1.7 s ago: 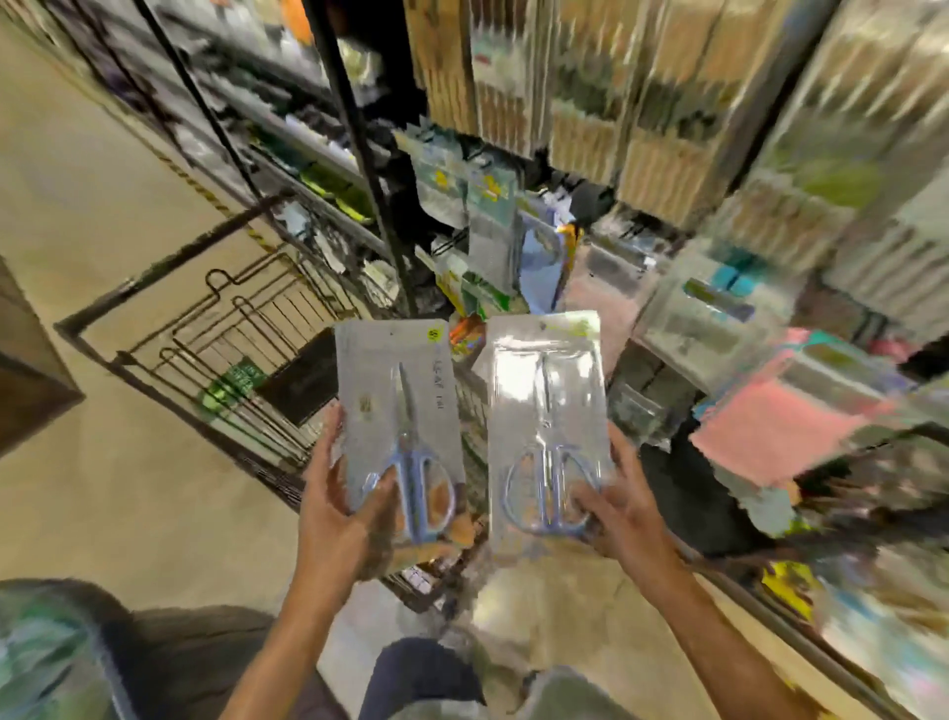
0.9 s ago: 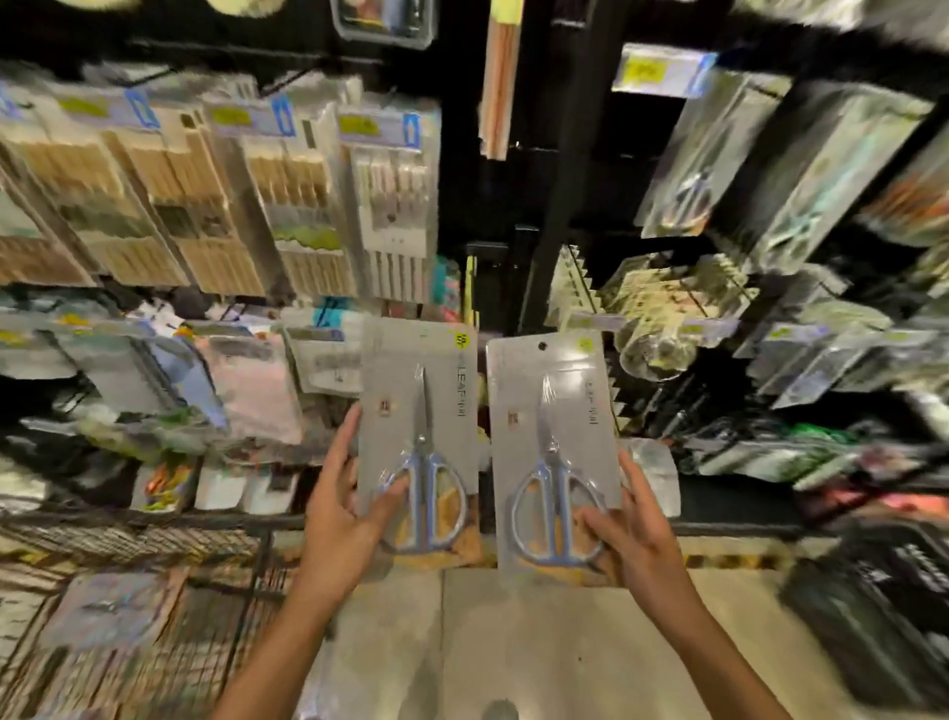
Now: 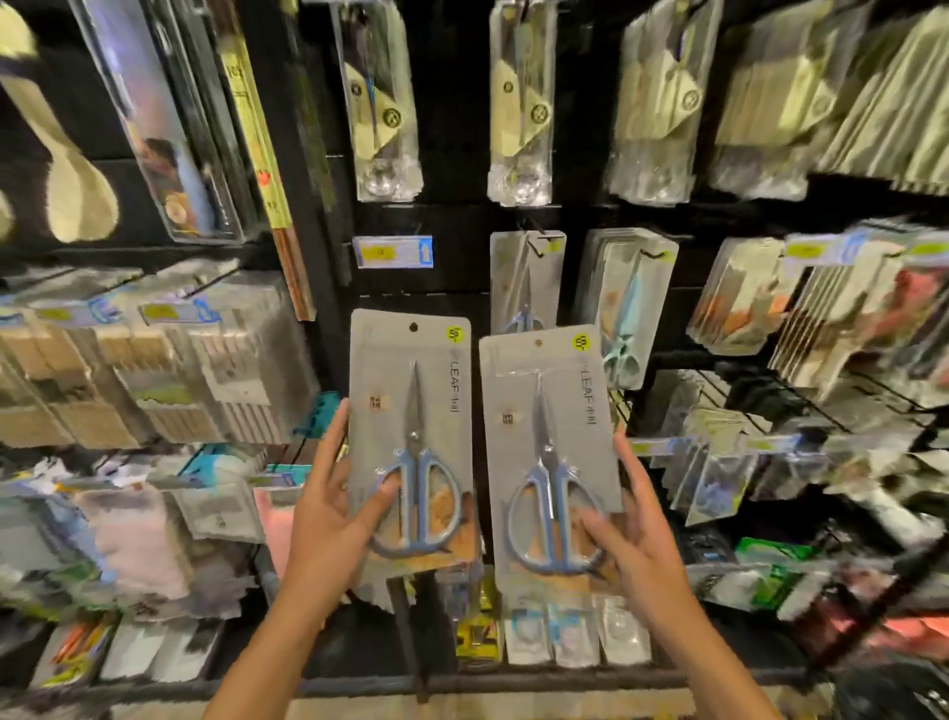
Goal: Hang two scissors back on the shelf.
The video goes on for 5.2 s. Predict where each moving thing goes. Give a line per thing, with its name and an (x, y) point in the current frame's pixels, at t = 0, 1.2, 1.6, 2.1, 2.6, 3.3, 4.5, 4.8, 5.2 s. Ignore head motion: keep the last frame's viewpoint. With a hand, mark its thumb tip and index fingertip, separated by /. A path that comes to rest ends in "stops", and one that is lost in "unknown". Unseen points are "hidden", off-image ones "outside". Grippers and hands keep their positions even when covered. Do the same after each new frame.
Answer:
packaged blue-handled scissors: (550, 460) (545, 215) (542, 222) (525, 248) (533, 238) (533, 238) hidden hidden hidden
packaged blue-handled scissors: (412, 442) (418, 346) (418, 340) (412, 330) (414, 328) (494, 356) (545, 358) (538, 347) (527, 336)
left hand: (397, 486)/(346, 406) (416, 357)/(367, 290) (416, 347)/(370, 280) (406, 337)/(359, 268) (404, 340)/(358, 270) (492, 359)/(443, 290) (528, 358)/(493, 281) (530, 349)/(493, 276) (532, 331)/(495, 267)
right hand: (583, 509)/(618, 436) (569, 375)/(595, 321) (555, 364)/(581, 312) (543, 339)/(571, 298) (523, 393)/(544, 356) (524, 383)/(551, 319) (552, 374)/(585, 320) (541, 376)/(578, 317) (540, 347)/(574, 297)

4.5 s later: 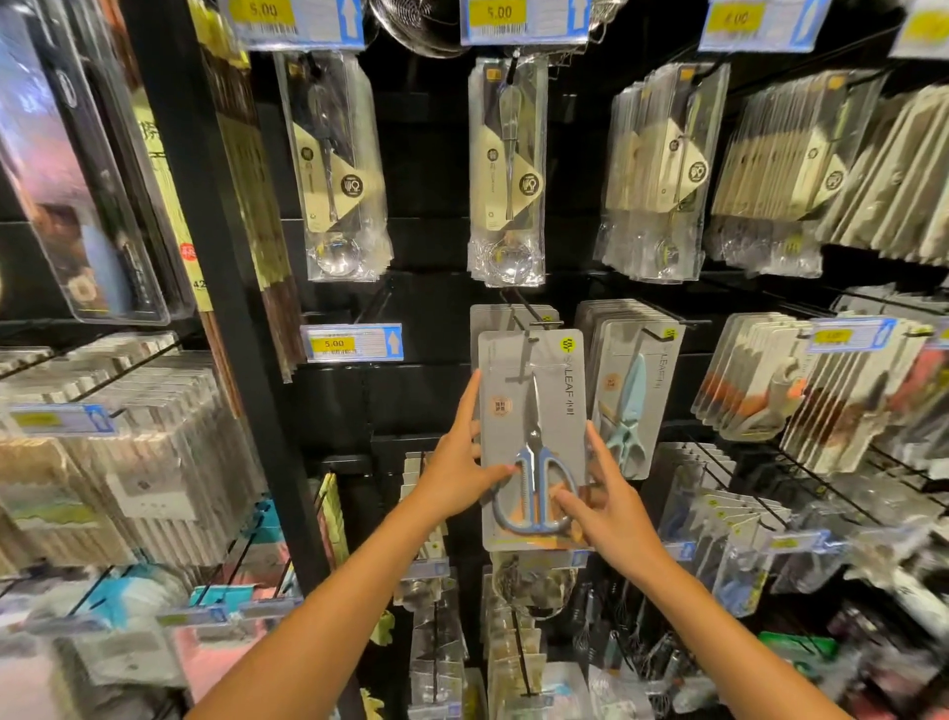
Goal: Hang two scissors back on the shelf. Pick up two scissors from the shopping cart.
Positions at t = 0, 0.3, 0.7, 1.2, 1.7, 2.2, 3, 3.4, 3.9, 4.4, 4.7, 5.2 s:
packaged blue-handled scissors: (534, 438) (525, 425) (511, 410) (496, 403) (496, 403) hidden hidden hidden hidden hidden hidden hidden
left hand: (524, 468)/(477, 371) (525, 454)/(477, 363) (524, 426)/(478, 349) (481, 479)/(469, 421) outside/(252, 692) outside outside outside outside outside outside outside
right hand: (553, 487)/(591, 418) (538, 484)/(579, 410) (533, 442)/(570, 382) (516, 481)/(533, 428) (346, 683)/(316, 647) outside outside outside outside outside outside outside

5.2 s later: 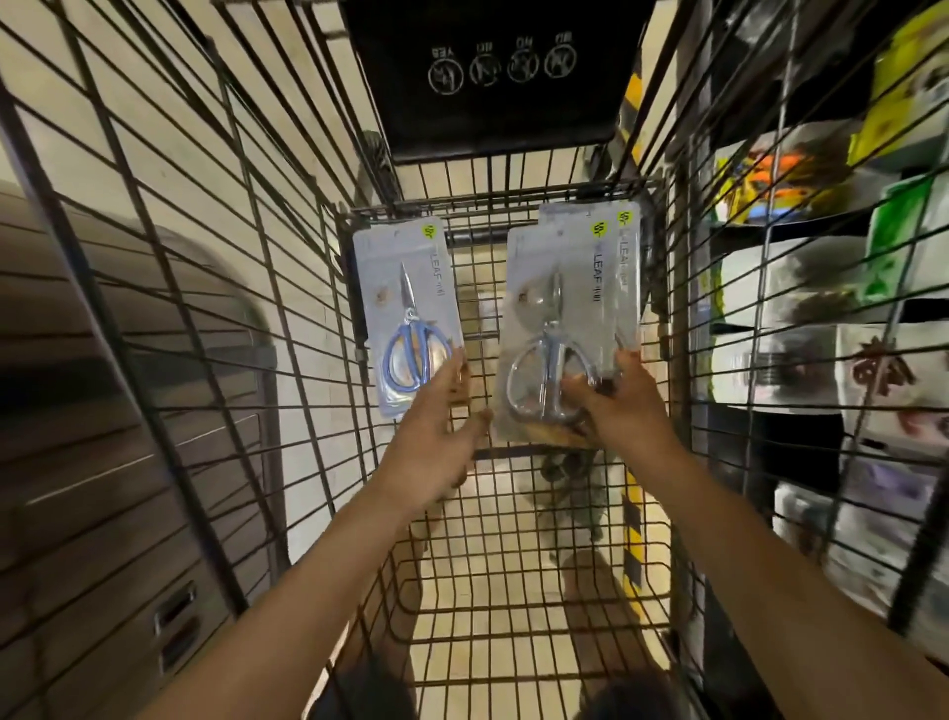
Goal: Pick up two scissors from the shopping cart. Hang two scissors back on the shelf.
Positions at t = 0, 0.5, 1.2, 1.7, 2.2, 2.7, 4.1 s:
packaged blue-handled scissors: (558, 330) (490, 376) (446, 376) (437, 369) (412, 648) hidden hidden
packaged blue-handled scissors: (626, 275) (626, 275) (595, 303) (605, 328) hidden hidden hidden
left hand: (491, 411)/(465, 346) (478, 398)/(427, 303) (449, 404)/(386, 309) (443, 403)/(362, 296) outside/(197, 515) unknown
right hand: (562, 379)/(580, 341) (538, 427)/(551, 380) (574, 364)/(643, 315) (596, 361)/(629, 325) outside unknown

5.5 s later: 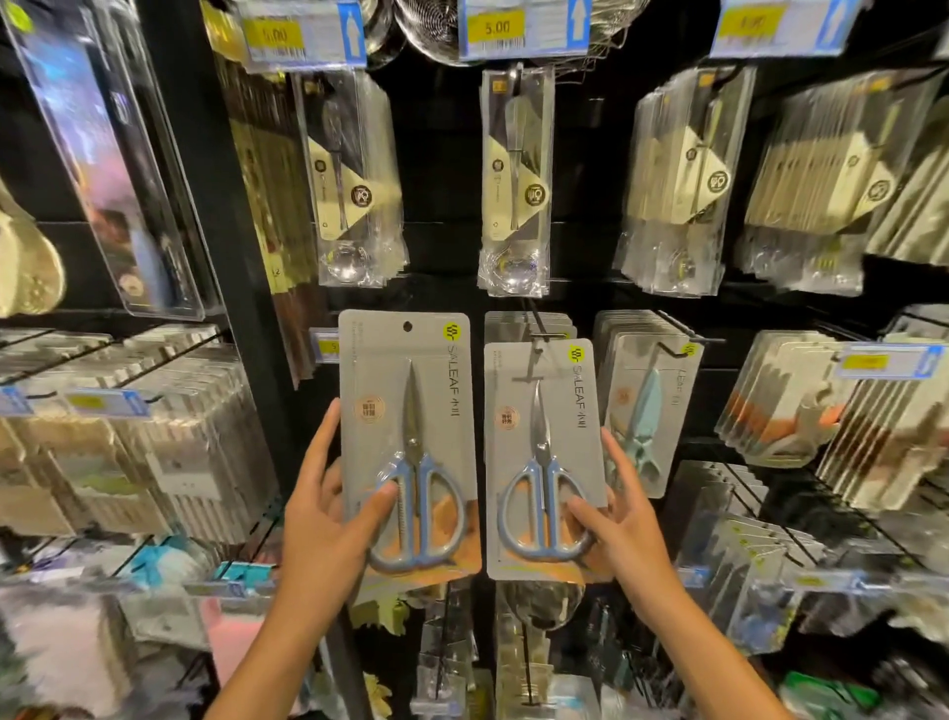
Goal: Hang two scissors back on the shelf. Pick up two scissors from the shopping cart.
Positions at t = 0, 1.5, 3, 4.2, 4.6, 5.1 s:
packaged blue-handled scissors: (411, 453) (419, 421) (544, 420) (448, 487) hidden hidden
packaged blue-handled scissors: (544, 459) (530, 405) hidden hidden hidden hidden
left hand: (397, 488)/(337, 403) (405, 460)/(348, 379) (533, 464)/(485, 381) outside unknown
right hand: (570, 500)/(602, 430) (455, 481)/(495, 399) (540, 480)/(593, 416) outside outside outside

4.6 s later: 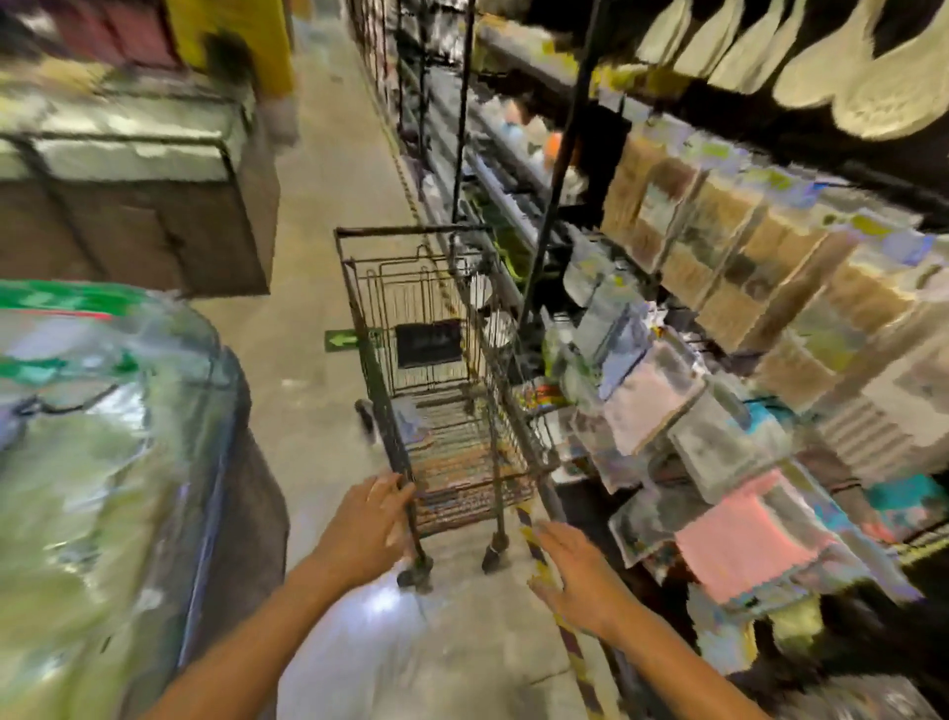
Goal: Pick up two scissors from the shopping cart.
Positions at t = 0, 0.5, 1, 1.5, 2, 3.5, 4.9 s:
packaged blue-handled scissors: (409, 422) (409, 422) (409, 422) (409, 422) (409, 422) (463, 410) (471, 411)
packaged blue-handled scissors: hidden hidden hidden hidden hidden (403, 415) (423, 417)
left hand: (406, 587)/(407, 507) (411, 472)/(405, 436) (448, 425)/(434, 401) (444, 411)/(430, 394) (433, 447)/(416, 434) (423, 426)/(396, 428) (426, 434)/(412, 420)
right hand: (528, 575)/(529, 521) (504, 478)/(499, 445) (507, 424)/(499, 403) (488, 413)/(487, 402) (461, 451)/(456, 442) (470, 417)/(473, 415) (478, 417)/(484, 409)

